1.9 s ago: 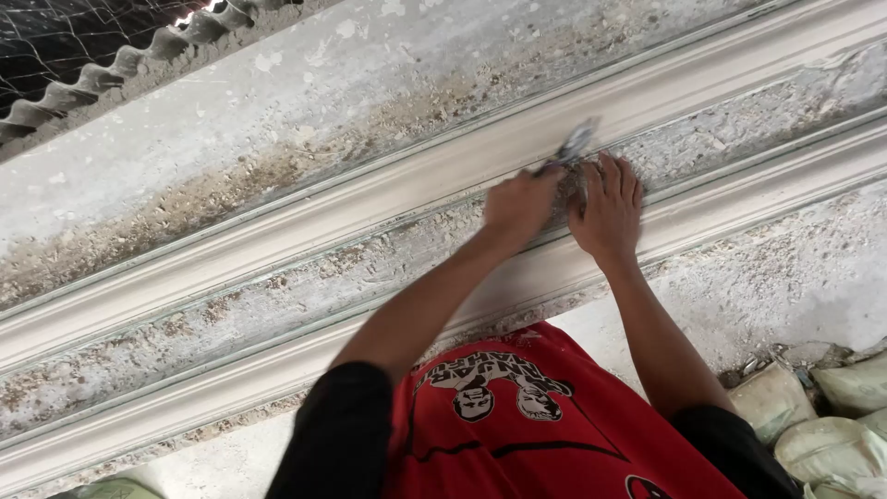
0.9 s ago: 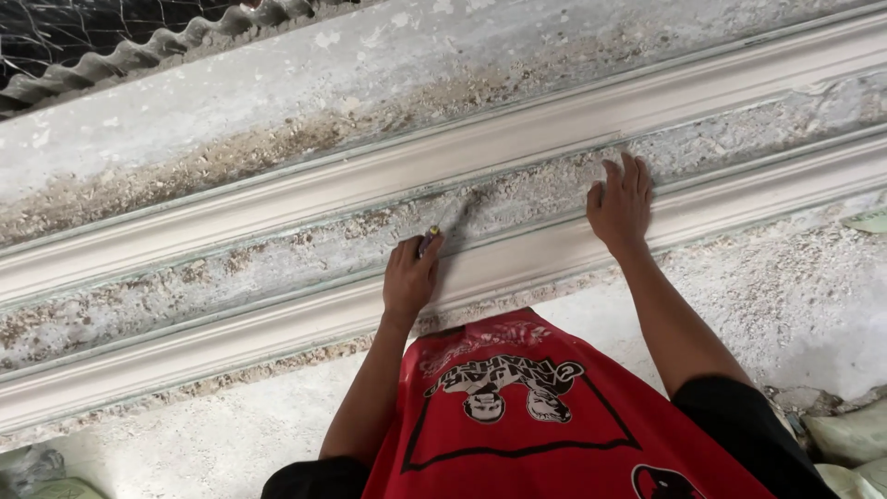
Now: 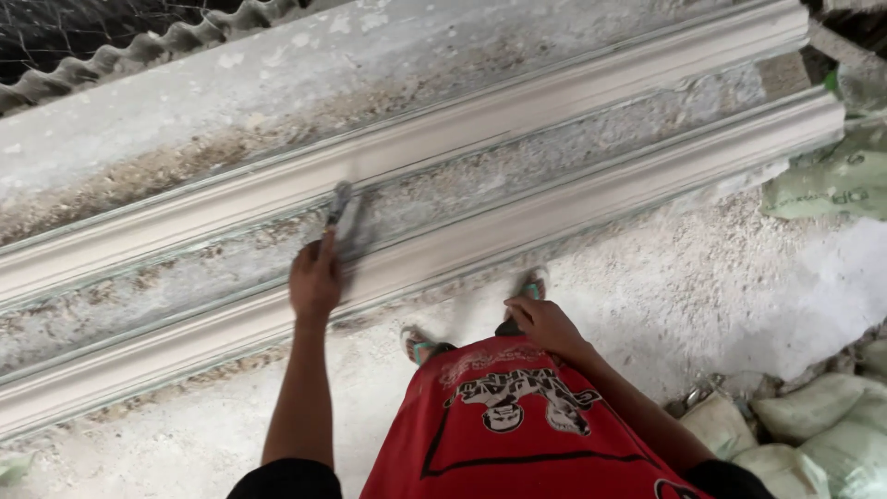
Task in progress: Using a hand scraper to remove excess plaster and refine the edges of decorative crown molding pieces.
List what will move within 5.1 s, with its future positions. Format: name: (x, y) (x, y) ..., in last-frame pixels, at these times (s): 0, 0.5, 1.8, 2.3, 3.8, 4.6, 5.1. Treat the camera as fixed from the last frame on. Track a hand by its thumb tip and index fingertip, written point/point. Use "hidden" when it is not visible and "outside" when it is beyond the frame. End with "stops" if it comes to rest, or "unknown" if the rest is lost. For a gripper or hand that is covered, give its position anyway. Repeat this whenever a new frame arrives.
metal hand scraper with purple and yellow handle: (334, 216) (423, 222) (530, 162) (529, 163) (632, 134) (612, 138) (640, 134)
left hand: (333, 256)/(333, 230) (422, 243)/(414, 227) (517, 191)/(526, 177) (516, 187)/(523, 177) (622, 160)/(624, 150) (605, 164)/(608, 150) (627, 162)/(636, 148)
right hand: (513, 313)/(508, 302) (674, 179)/(667, 178) (713, 145)/(725, 115) (711, 148)/(720, 121) (724, 150)/(732, 124) stops

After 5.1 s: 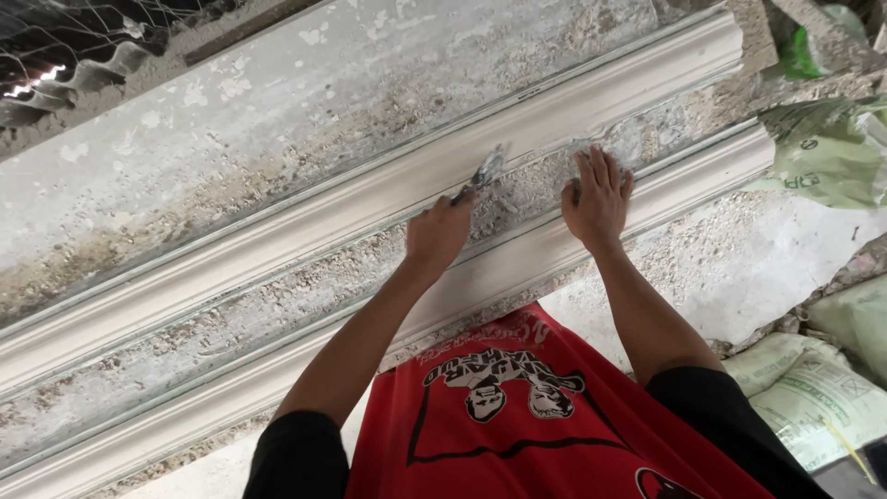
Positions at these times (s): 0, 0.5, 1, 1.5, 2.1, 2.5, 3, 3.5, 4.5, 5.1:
metal hand scraper with purple and yellow handle: (475, 182) (519, 156) (480, 159) (498, 158) (526, 148) (530, 148) (563, 122) (538, 144) (538, 142) (544, 138)
left hand: (464, 214)/(475, 196) (512, 188)/(516, 174) (473, 189)/(477, 177) (489, 187)/(495, 174) (514, 179)/(520, 166) (519, 176)/(526, 162) (546, 139)/(541, 150) (525, 171)/(531, 167) (530, 164)/(524, 172) (533, 161)/(531, 161)
right hand: (572, 184)/(580, 153) (564, 185)/(575, 152) (631, 135)/(637, 103) (641, 125)/(650, 88) (646, 129)/(658, 91) (648, 134)/(661, 97) (641, 136)/(655, 98) (641, 135)/(649, 107) (651, 136)/(648, 142) (648, 140)/(644, 127)

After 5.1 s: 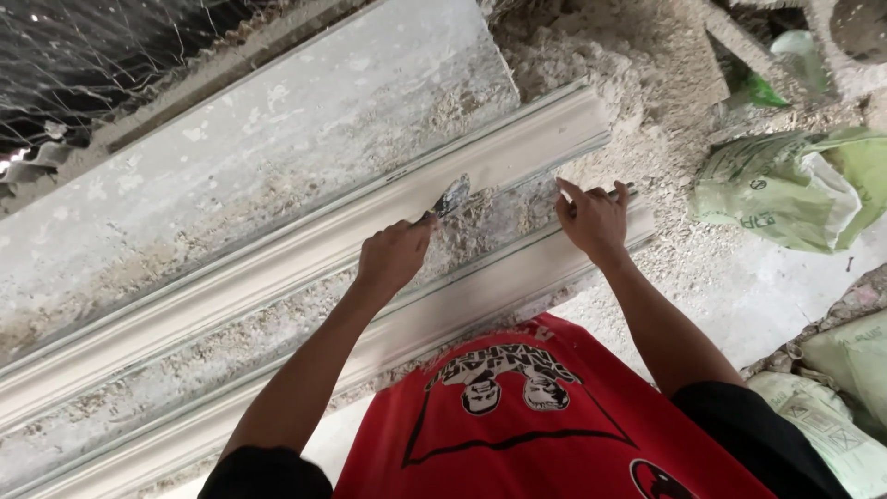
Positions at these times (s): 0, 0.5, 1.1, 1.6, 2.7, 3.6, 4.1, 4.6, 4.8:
metal hand scraper with purple and yellow handle: (439, 208) (459, 202) (459, 202) (458, 202) (497, 184) (514, 176) (534, 161) (564, 145) (586, 124)
left hand: (427, 232)/(431, 229) (447, 231)/(456, 223) (450, 226)/(452, 224) (449, 225)/(455, 211) (491, 208)/(498, 198) (507, 196)/(512, 186) (528, 188)/(533, 176) (560, 172)/(564, 158) (574, 155)/(582, 141)
right hand: (563, 196)/(561, 182) (561, 198)/(558, 181) (560, 190)/(563, 193) (564, 185)/(561, 190) (559, 184)/(587, 150) (559, 183)/(588, 150) (563, 177)/(582, 151) (558, 181)/(571, 156) (552, 196)/(564, 188)

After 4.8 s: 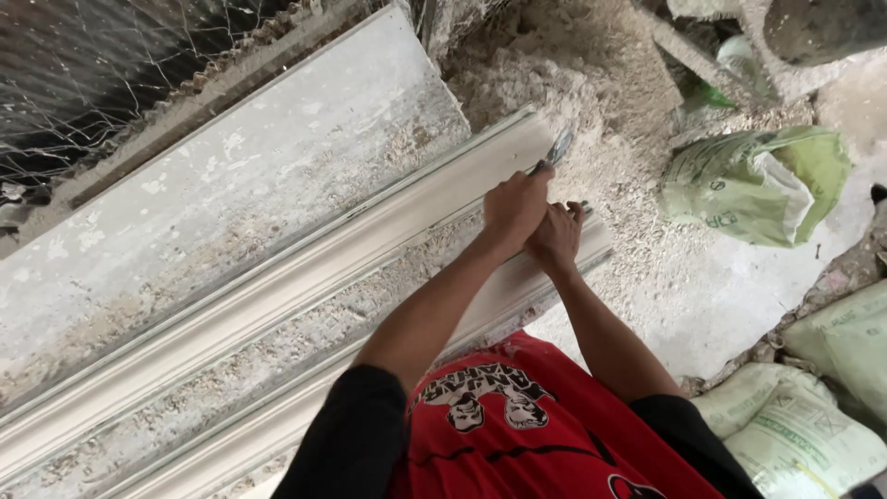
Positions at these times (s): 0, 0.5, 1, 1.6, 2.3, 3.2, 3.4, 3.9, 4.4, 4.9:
metal hand scraper with purple and yellow handle: (549, 159) (401, 303) (388, 317) (377, 334) outside outside outside outside outside outside
left hand: (540, 188)/(546, 175) (400, 330)/(382, 307) (392, 345)/(372, 328) (385, 357)/(364, 342) outside outside outside outside outside outside
right hand: (523, 225)/(535, 217) (505, 209)/(521, 181) (500, 217)/(508, 225) (489, 222)/(503, 227) (371, 388)/(390, 389) outside outside outside outside outside

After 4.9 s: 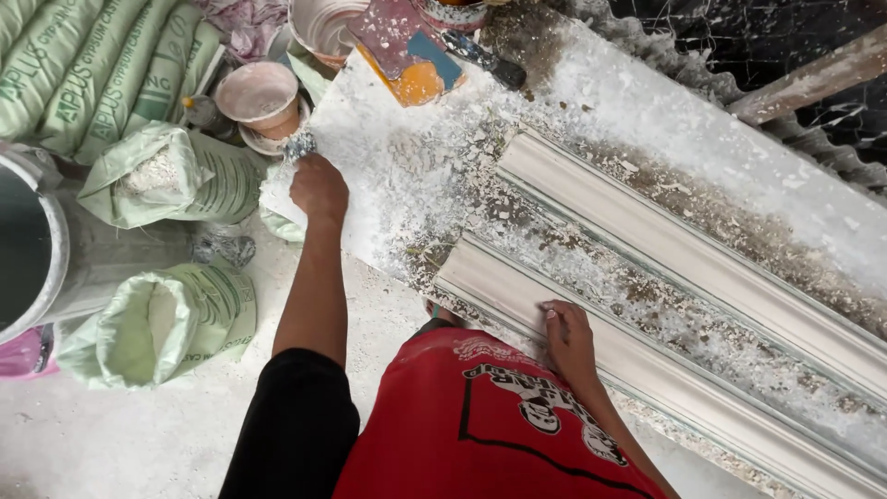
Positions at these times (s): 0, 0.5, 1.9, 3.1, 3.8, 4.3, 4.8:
metal hand scraper with purple and yellow handle: (302, 151) (466, 231) (514, 297) (482, 269) (505, 262) stops
left hand: (325, 172)/(309, 164) (467, 260)/(476, 241) (490, 296)/(495, 287) (453, 274)/(459, 254) (482, 288)/(469, 247) stops
right hand: (550, 312)/(542, 306) (524, 301)/(525, 309) (524, 320)/(520, 298) (495, 290)/(488, 267) (515, 280)/(505, 280) (525, 284)/(519, 283) (521, 281)/(513, 280)

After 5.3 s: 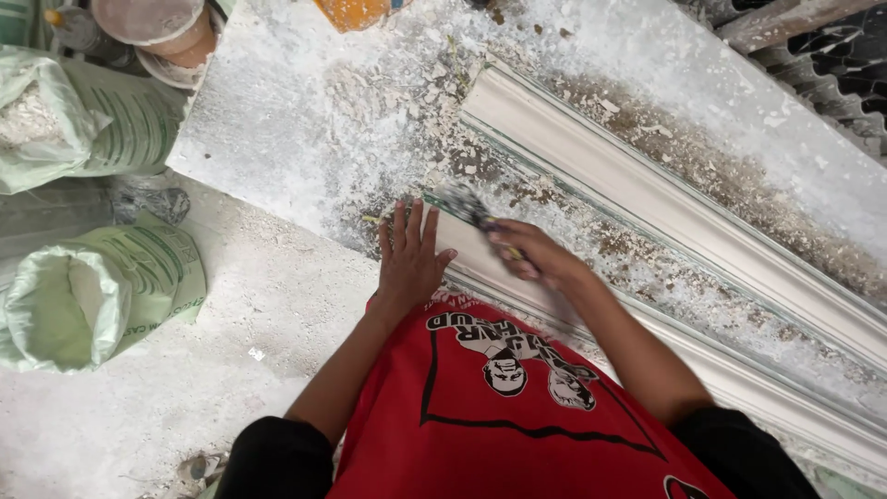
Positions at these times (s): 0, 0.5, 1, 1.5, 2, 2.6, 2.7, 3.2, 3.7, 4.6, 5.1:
metal hand scraper with purple and yellow handle: (481, 219) (469, 216) (464, 215) (462, 210) (448, 208) (549, 242) (544, 235) (440, 199) (390, 143) (403, 178) (402, 173)
left hand: (451, 248)/(430, 207) (452, 249)/(431, 208) (452, 250)/(430, 208) (451, 248)/(430, 208) (452, 250)/(430, 210) (451, 256)/(433, 220) (473, 271)/(465, 238) (423, 218)/(419, 212) (367, 143)/(385, 128) (364, 168)/(399, 167) (355, 159)/(399, 159)
right hand: (489, 234)/(482, 234) (485, 235)/(476, 226) (475, 229)/(467, 224) (473, 225)/(465, 213) (449, 230)/(447, 218) (538, 268)/(548, 253) (530, 273)/(545, 246) (524, 289)/(555, 273) (533, 259)/(606, 273) stops

